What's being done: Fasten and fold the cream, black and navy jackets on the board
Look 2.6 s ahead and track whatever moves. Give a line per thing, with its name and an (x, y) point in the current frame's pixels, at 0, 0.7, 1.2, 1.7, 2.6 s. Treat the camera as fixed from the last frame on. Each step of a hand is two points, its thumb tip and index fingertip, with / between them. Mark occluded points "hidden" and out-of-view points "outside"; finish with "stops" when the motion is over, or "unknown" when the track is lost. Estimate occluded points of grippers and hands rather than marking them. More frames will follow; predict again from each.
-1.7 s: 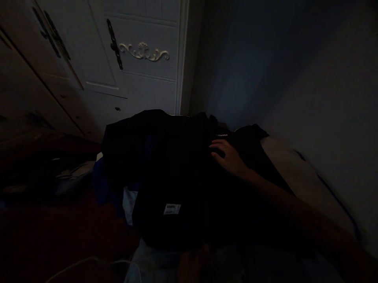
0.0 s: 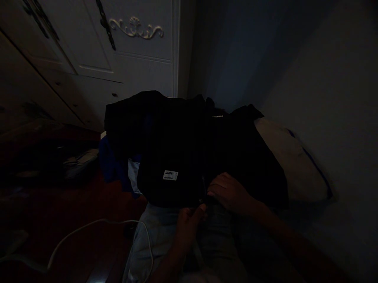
left hand: (205, 204)/(205, 217) (212, 202)/(211, 211) (210, 206)/(209, 207) unknown
right hand: (209, 192)/(210, 193) (208, 188)/(209, 188) (205, 172)/(206, 172) (209, 181)/(206, 177) (207, 192)/(203, 182)

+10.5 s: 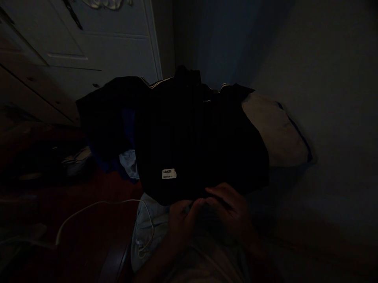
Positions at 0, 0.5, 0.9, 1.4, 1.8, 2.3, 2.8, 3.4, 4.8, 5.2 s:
left hand: (203, 199)/(201, 216) (204, 202)/(202, 220) (204, 201)/(202, 220) (198, 206)/(200, 221) (201, 205)/(208, 212) (199, 203)/(206, 197) (196, 202)/(205, 195) (197, 203)/(209, 198) (184, 189)/(187, 186) (185, 100)/(187, 97)
right hand: (209, 199)/(205, 191) (212, 196)/(207, 194) (211, 200)/(205, 193) (207, 198)/(203, 188) (210, 194)/(203, 185) (206, 191)/(205, 182) (206, 190)/(202, 183) (211, 193)/(200, 186) (200, 203)/(196, 201) (204, 130)/(201, 132)

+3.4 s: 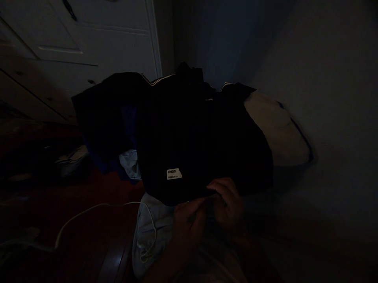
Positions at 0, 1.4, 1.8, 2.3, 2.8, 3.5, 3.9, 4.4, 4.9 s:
left hand: (204, 205)/(216, 200) (190, 190)/(191, 187) (189, 98)/(191, 95) (186, 80)/(179, 87) (191, 91)/(186, 97) (190, 91)/(190, 93) (192, 89)/(185, 84) (190, 89)/(183, 87) (187, 90)/(188, 92)
right hand: (218, 194)/(206, 187) (206, 205)/(202, 203) (210, 130)/(206, 131) (207, 88)/(205, 87) (197, 80)/(197, 85) (189, 86)/(192, 93) stops

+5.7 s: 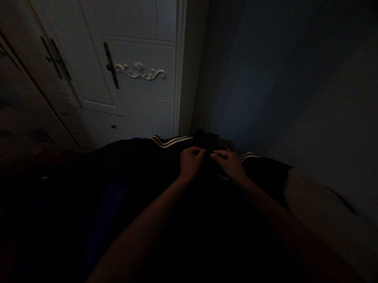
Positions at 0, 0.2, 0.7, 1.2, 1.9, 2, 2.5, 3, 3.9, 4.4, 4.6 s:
left hand: (205, 150)/(205, 152) (204, 149)/(206, 152) (202, 151)/(201, 148) (202, 152)/(198, 149) (200, 155)/(198, 151) (199, 156)/(198, 151) (199, 154)/(199, 152) (200, 153)/(202, 150) (207, 158)/(206, 153) (204, 159)/(206, 155) (203, 159)/(205, 156)
right hand: (211, 154)/(210, 154) (210, 155)/(208, 153) (207, 158)/(205, 153) (206, 158)/(206, 154) (205, 161)/(205, 159) (205, 161)/(204, 159) (207, 163)/(204, 158) (205, 161)/(203, 157) (207, 164)/(202, 161) stops

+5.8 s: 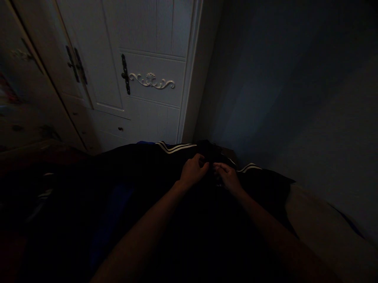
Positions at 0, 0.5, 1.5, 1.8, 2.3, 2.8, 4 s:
black jacket with white shoulder stripes: (207, 230) (204, 230) (200, 221) (200, 222) stops
right hand: (215, 166)/(211, 165) (224, 160)/(222, 152) (219, 148)/(211, 141) (218, 146)/(212, 139) (222, 149)/(215, 146) (219, 148)/(217, 147) (212, 145)/(212, 144)

